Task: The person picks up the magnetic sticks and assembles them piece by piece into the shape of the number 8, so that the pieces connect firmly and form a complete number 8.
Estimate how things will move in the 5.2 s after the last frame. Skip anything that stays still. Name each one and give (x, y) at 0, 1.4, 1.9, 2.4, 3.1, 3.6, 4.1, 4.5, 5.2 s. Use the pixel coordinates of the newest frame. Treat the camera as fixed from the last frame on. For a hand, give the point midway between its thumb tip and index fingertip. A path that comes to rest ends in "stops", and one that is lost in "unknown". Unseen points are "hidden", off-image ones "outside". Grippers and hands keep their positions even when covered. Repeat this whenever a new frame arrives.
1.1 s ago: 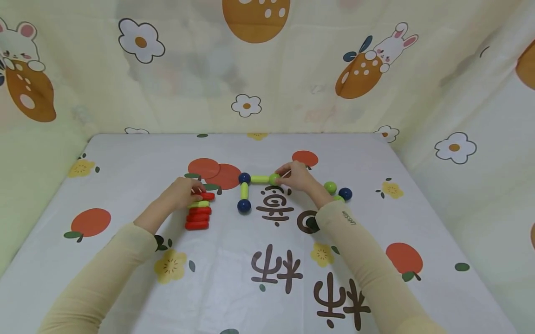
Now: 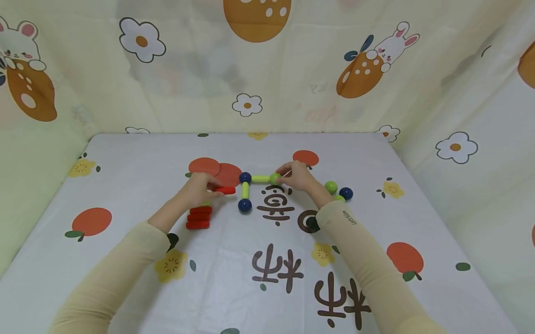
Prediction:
red magnetic stick: (225, 190) (262, 205) stops
left hand: (234, 190) (271, 205) (270, 204) (265, 206) (259, 205) stops
right hand: (285, 177) (285, 177) (285, 177) (285, 177) (285, 177) (285, 175) (293, 173) (307, 171) (333, 181)

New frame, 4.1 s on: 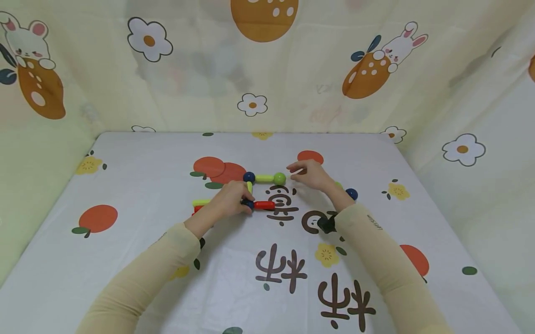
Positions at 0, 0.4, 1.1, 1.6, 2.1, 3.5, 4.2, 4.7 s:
green magnetic ball: (343, 201) (343, 201) (343, 201) (343, 201) (342, 203) (322, 203) (295, 203) (282, 206)
right hand: (298, 173) (312, 172) (337, 181) (349, 186) (350, 195) (331, 201) (306, 201) (293, 202)

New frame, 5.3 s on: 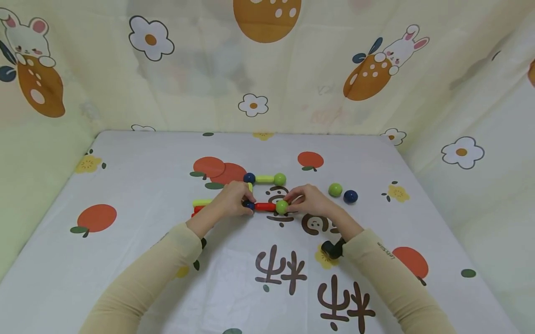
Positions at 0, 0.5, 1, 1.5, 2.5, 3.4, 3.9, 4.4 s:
left hand: (264, 206) (264, 206) (264, 206) (264, 206) (258, 201) (223, 200) (212, 199) (211, 200)
right hand: (293, 204) (293, 202) (295, 188) (291, 177) stops

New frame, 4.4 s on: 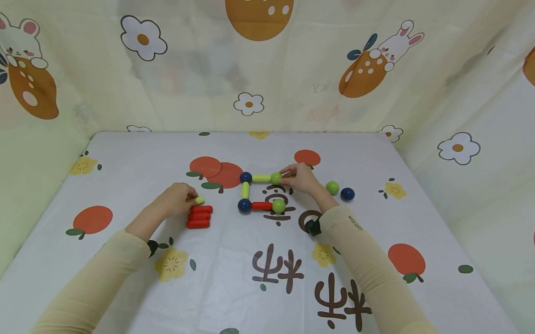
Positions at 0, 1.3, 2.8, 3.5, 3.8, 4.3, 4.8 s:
lime green magnetic stick: (198, 199) (245, 182) (277, 191) stops
left hand: (208, 199) (255, 182) (285, 190) (285, 190) (283, 188) (276, 187) (258, 201)

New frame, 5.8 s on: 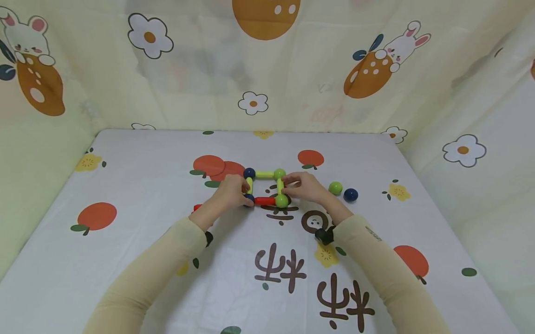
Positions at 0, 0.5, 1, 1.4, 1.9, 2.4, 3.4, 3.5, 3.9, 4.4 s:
red magnetic stick: (265, 200) (264, 195) (264, 193) (264, 193) stops
green magnetic ball: (282, 200) (280, 195) (280, 193) (280, 193) (280, 193) stops
lime green magnetic stick: (280, 186) (280, 181) (280, 179) stops
red magnetic stick: (198, 208) (198, 208) (198, 208) (198, 208) (198, 208) (198, 208) (207, 204) (209, 202) (217, 197) (229, 197)
left hand: (261, 196) (261, 188) (261, 187) (261, 187) (256, 191) (231, 197) (220, 203) (221, 201) (227, 196) (240, 196)

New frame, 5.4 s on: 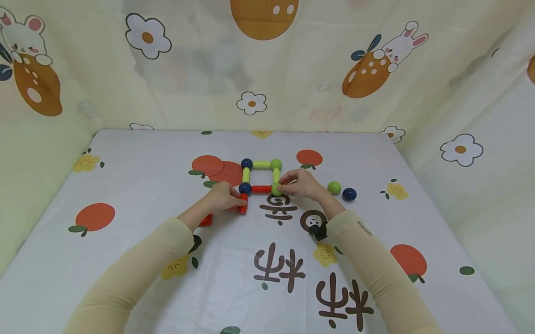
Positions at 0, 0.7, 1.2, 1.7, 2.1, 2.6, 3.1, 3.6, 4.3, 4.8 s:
left hand: (254, 201) (254, 200) (254, 198) (256, 186) stops
right hand: (287, 186) (286, 185) (287, 185) (289, 186) (294, 187) (305, 182) (324, 177) (341, 181) (339, 183) (332, 183)

